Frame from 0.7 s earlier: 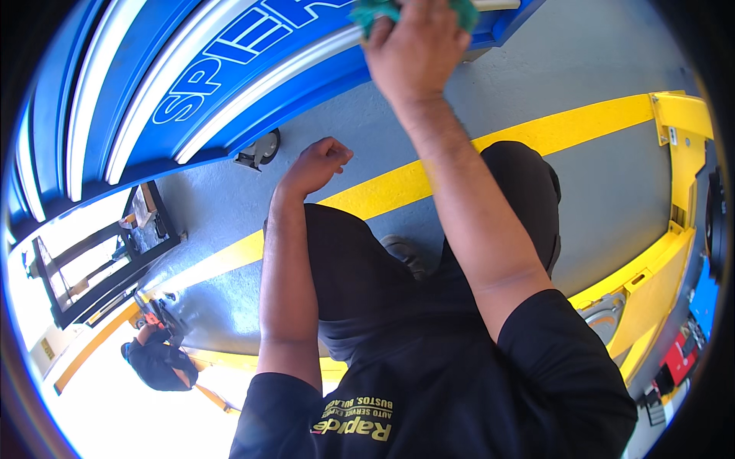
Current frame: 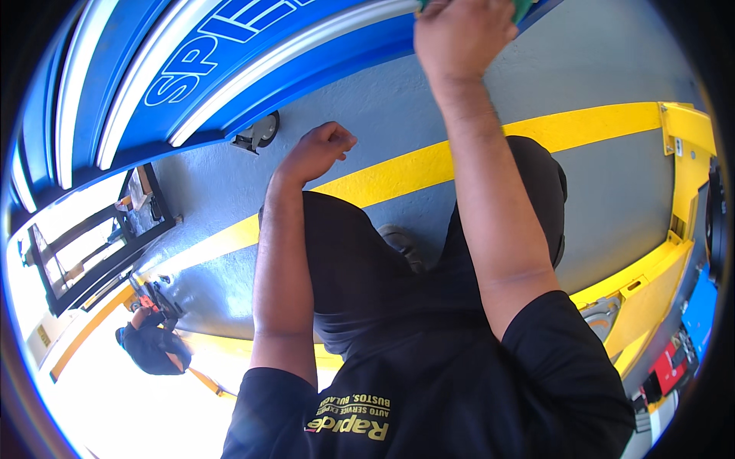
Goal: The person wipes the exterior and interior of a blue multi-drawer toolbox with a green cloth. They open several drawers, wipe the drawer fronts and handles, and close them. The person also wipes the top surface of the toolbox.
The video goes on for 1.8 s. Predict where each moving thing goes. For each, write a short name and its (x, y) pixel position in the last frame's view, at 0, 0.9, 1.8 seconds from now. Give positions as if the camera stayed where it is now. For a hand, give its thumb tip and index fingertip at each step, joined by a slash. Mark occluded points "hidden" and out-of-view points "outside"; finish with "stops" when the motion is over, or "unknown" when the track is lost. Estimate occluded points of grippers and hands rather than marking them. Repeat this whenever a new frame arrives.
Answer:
green cloth: (488, 6) (501, 1) (337, 70)
left hand: (350, 140)/(347, 140) (353, 137)/(350, 137) (355, 161)/(345, 165)
right hand: outside outside (325, 99)/(318, 88)

